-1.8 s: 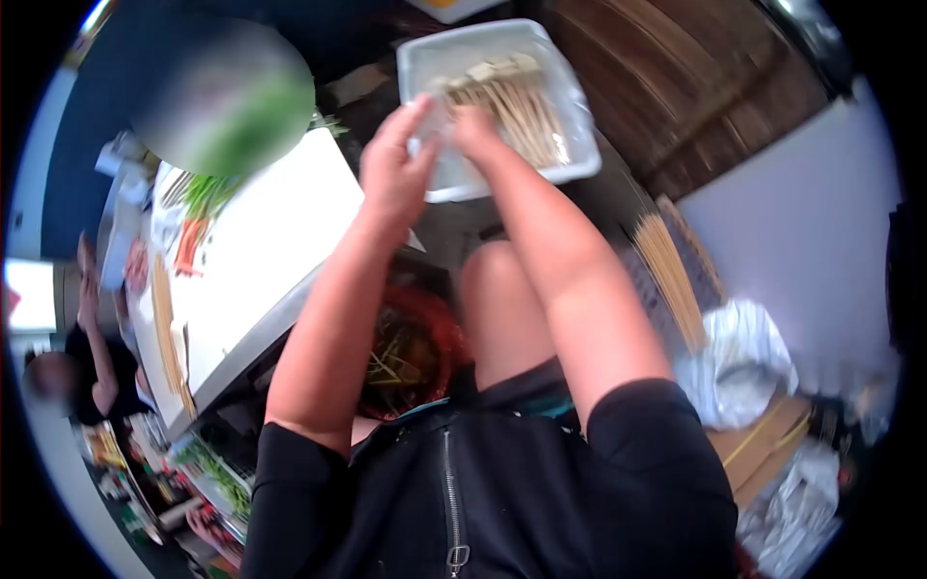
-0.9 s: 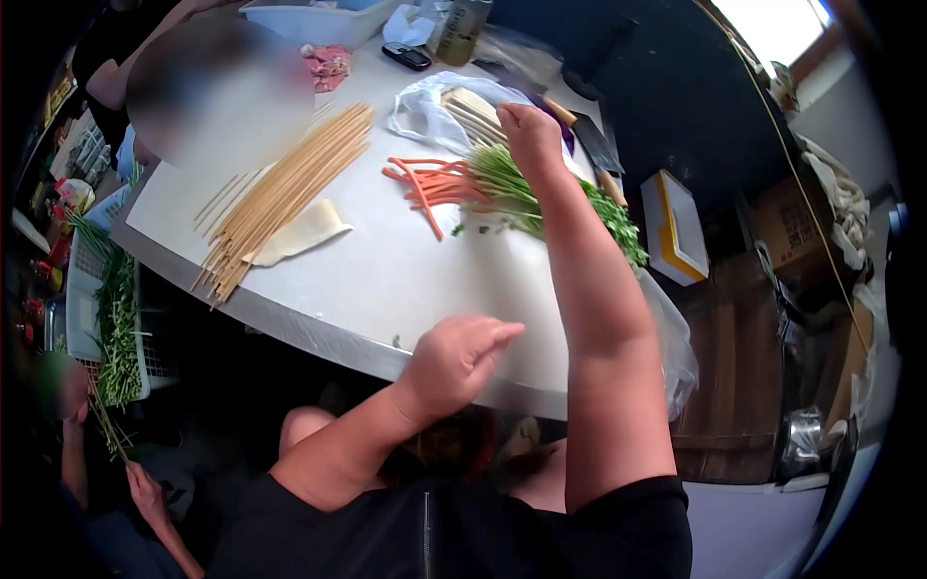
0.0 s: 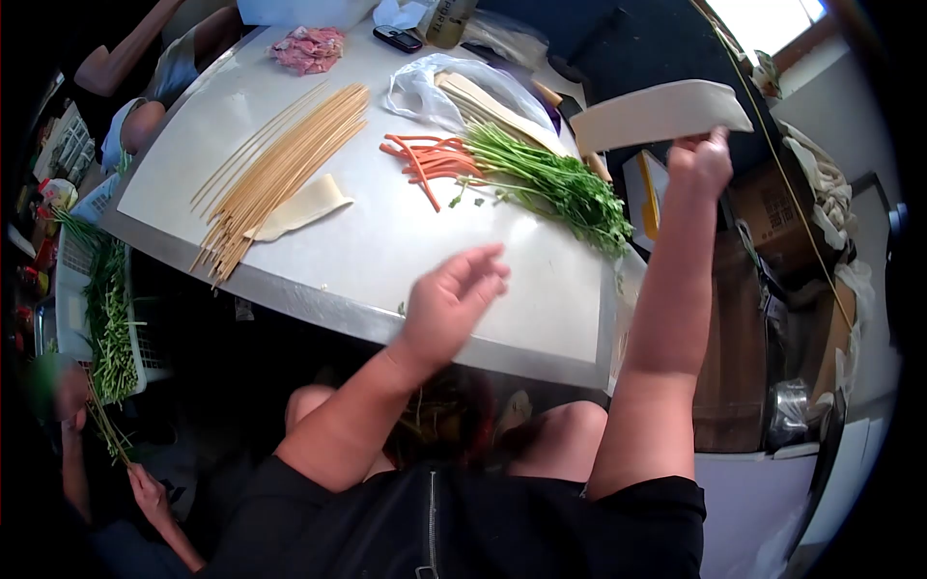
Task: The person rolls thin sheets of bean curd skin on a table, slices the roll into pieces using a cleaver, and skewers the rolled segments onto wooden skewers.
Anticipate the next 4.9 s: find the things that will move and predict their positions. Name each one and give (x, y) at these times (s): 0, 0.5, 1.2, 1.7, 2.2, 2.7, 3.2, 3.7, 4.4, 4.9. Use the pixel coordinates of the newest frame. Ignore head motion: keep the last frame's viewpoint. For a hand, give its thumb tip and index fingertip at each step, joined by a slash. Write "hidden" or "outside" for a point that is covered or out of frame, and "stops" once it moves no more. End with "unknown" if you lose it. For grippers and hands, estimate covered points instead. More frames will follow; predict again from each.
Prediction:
bean curd skin sheet: (659, 113) (471, 289) (458, 286) (458, 283) (456, 286) (449, 261) (483, 251) (482, 254) (483, 272) (495, 281)
left hand: (495, 281)/(497, 249) (409, 242)/(409, 234) (398, 316)/(429, 274) (390, 321)/(424, 281) (403, 309)/(406, 297) (414, 223)/(412, 221) (441, 212)/(436, 193) (456, 269)/(461, 230) (426, 340)/(433, 334) (411, 240)/(407, 215)
right hand: (727, 126)/(715, 105) (479, 321)/(486, 296) (523, 329)/(526, 304) (523, 327)/(526, 303) (520, 329)/(525, 304) (524, 312)/(527, 295) (577, 263)/(595, 238) (554, 293)/(564, 272) (558, 361)/(557, 358) (516, 253)/(514, 236)

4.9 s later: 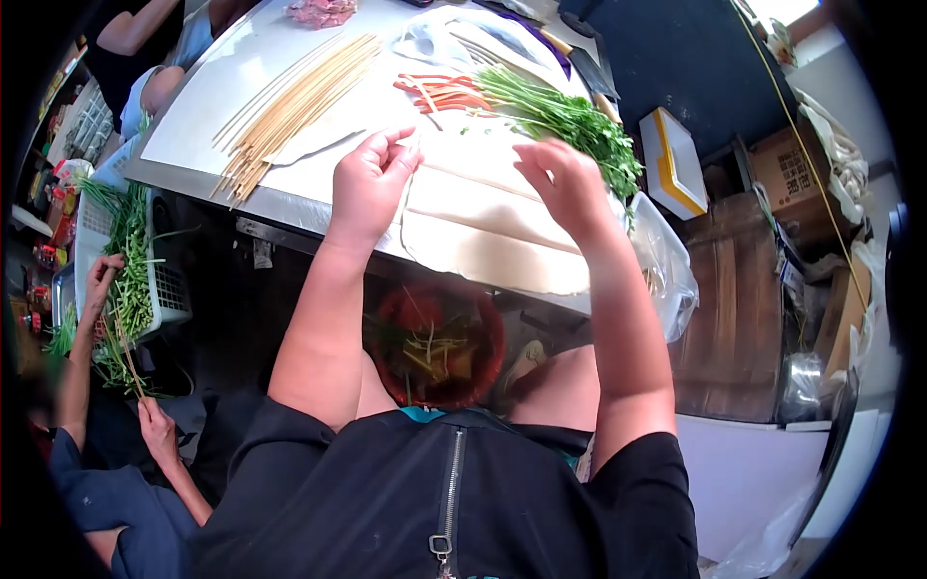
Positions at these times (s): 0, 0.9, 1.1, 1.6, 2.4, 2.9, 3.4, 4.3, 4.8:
thin orange-red sausage strips: hidden (447, 62) (491, 8) (428, 203) (512, 232) (530, 239) (534, 240) (505, 232) (521, 236)
left hand: (418, 154)/(415, 134) (376, 109)/(383, 100) (378, 107)/(383, 97) (374, 121)/(380, 109) (505, 229)/(502, 213) (523, 243)/(524, 231) (527, 239)/(522, 232) (449, 138)/(450, 129) (499, 233)/(495, 228)
right hand: (519, 168)/(518, 153) (456, 30)/(453, 27) (499, 3)/(490, 5) (434, 210)/(438, 202) (561, 243)/(562, 233) (610, 246)/(614, 237) (585, 263)/(588, 262) (596, 264)/(598, 261) (595, 260)/(596, 256)

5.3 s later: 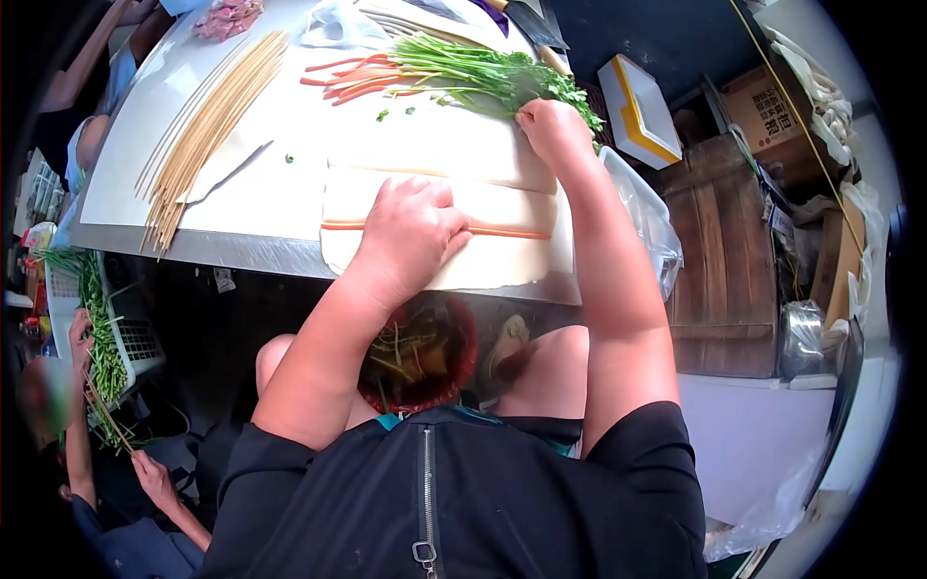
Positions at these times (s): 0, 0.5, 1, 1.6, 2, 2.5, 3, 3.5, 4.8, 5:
pale green stalk: hidden hidden (469, 64) outside (463, 155) (450, 206) (469, 220) (429, 222) (473, 227) (466, 228)
left hand: (463, 233)/(458, 227) (462, 222)/(460, 218) (453, 216)/(450, 212) (367, 149)/(362, 119) (339, 173)/(345, 150) (328, 182)/(325, 165) (385, 224)/(384, 219) (350, 207)/(355, 198) (419, 238)/(420, 219) (420, 240)/(419, 221)
right hand: (518, 117)/(523, 114) (485, 73)/(484, 65) (467, 67)/(467, 71) outside (502, 156)/(498, 146) (507, 208)/(501, 205) (565, 215)/(562, 210) (509, 233)/(511, 212) (551, 249)/(549, 235) (543, 208)/(546, 207)

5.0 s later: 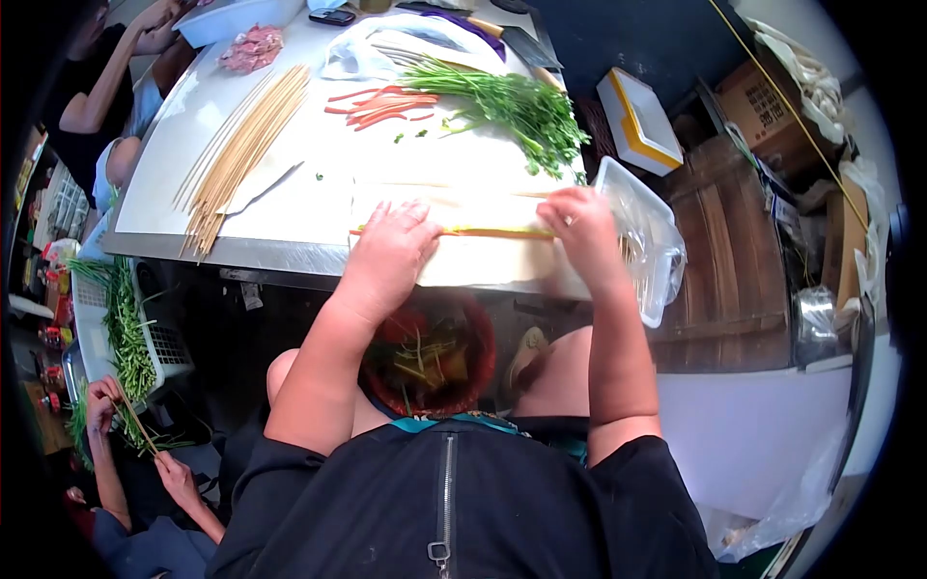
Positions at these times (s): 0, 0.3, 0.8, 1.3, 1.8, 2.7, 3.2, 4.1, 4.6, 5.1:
leafy cilantro sprig: hidden hidden (564, 9) (570, 62) (471, 216) (484, 234) (490, 226) (478, 243) (482, 237) hidden
left hand: (436, 242)/(434, 226) (437, 242)/(437, 225) (437, 240)/(437, 219) (406, 213)/(395, 171) (305, 196)/(303, 166) (463, 252)/(438, 201) (467, 255)/(442, 206) (463, 260)/(440, 206) (457, 288)/(444, 218) (438, 226)/(443, 217)
right hand: (542, 210)/(546, 209) (465, 82)/(469, 79) (559, 2)/(559, 3) (613, 65)/(618, 63) (517, 213)/(521, 211) (561, 254)/(565, 241) (569, 238)/(568, 235) (497, 265)/(497, 252) (509, 253)/(489, 216) (516, 233)/(512, 199)

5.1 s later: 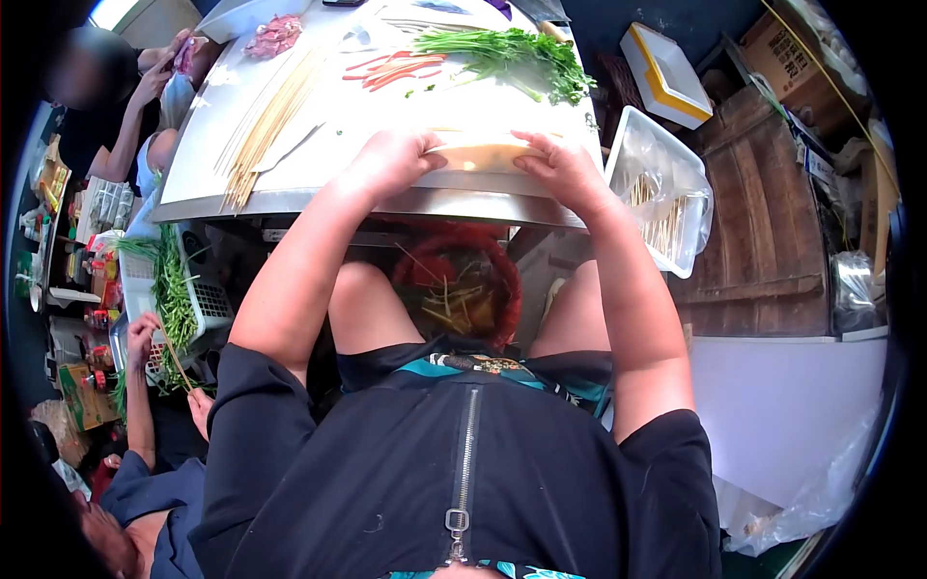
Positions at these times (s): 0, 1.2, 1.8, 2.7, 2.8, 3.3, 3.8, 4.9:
bean curd skin sheet: (475, 148) (462, 162) (467, 156) (464, 120) (464, 121) (469, 117) (459, 120) (465, 138)
left hand: (440, 162)/(446, 155) (429, 189)/(429, 175) (428, 163)/(424, 158) (418, 102)/(421, 94) (415, 115)/(418, 105) (441, 138)/(424, 98) (405, 126)/(414, 113) (451, 161)/(443, 154)
right hand: (517, 167)/(511, 136) (499, 190)/(495, 178) (511, 180)/(511, 166) (515, 120)/(506, 105) (524, 124)/(513, 110) (511, 142)/(518, 111) (506, 133)/(505, 114) (639, 282)/(647, 266)

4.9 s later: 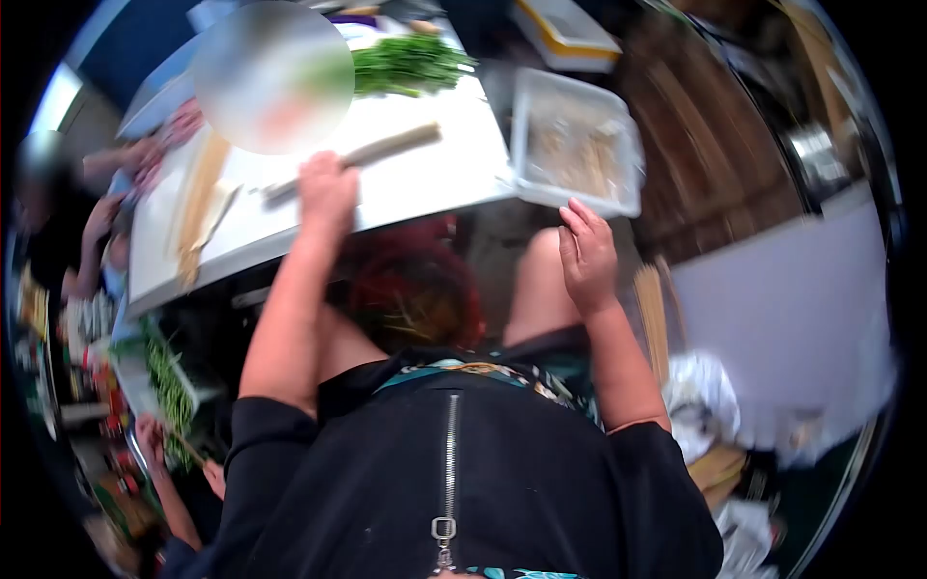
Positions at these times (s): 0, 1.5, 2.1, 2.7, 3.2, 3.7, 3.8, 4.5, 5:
cleaver with wooden handle: hidden (404, 10) (441, 9) (362, 159) (349, 167) (342, 169) stops
left hand: (351, 182)/(343, 178) (356, 179)/(344, 149) stops
right hand: (564, 231)/(565, 212) (420, 29)/(423, 25) (454, 65)/(459, 57) (390, 216)/(394, 164) (370, 221)/(376, 165) (364, 226)/(372, 169) (363, 226)/(370, 170) (349, 222)/(360, 169) (343, 208)/(349, 160)

